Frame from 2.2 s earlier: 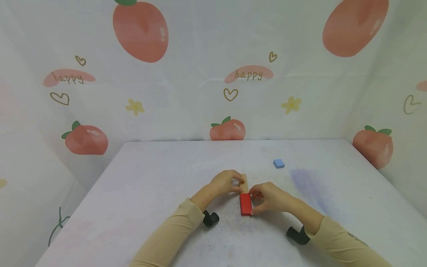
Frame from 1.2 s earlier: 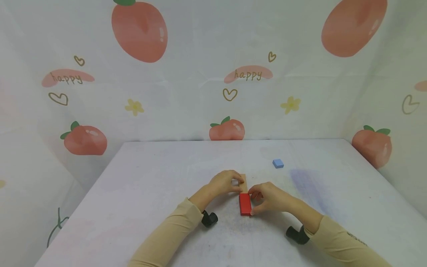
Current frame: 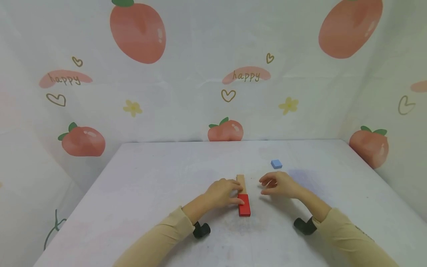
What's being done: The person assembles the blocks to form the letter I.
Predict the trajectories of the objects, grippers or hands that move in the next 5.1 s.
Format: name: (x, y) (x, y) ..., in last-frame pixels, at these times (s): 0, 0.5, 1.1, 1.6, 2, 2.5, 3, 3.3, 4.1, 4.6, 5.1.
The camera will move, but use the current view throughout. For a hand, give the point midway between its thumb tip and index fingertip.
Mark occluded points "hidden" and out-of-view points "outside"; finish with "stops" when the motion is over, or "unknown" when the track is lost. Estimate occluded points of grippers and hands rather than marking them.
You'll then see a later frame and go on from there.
right hand: (259, 190) (265, 183) (277, 169) (282, 165) (279, 164) (278, 163) (277, 164) (278, 165) (278, 166) (275, 164) (269, 165)

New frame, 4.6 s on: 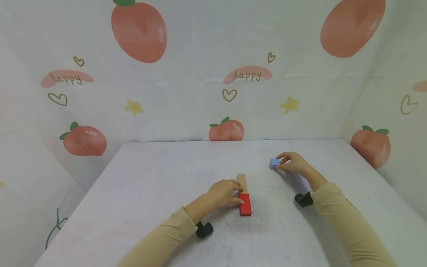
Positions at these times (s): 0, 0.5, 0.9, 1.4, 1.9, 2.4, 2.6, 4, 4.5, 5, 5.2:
small blue square block: (275, 162) (269, 163) (268, 164) (266, 165) (265, 165) (263, 166) (261, 167) (257, 167) (255, 168) stops
right hand: (276, 164) (270, 165) (269, 165) (267, 166) (266, 167) (264, 168) (262, 168) (257, 169) (256, 169) (253, 169) (252, 170)

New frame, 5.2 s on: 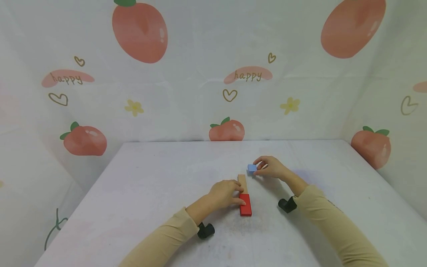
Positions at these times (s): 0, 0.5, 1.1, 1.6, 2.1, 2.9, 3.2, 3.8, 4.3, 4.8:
small blue square block: (252, 168) (250, 168) (247, 169) (247, 169) (246, 169) (244, 168) (243, 168) stops
right hand: (252, 170) (251, 170) (248, 170) (248, 170) (246, 170) (245, 170) (244, 169) stops

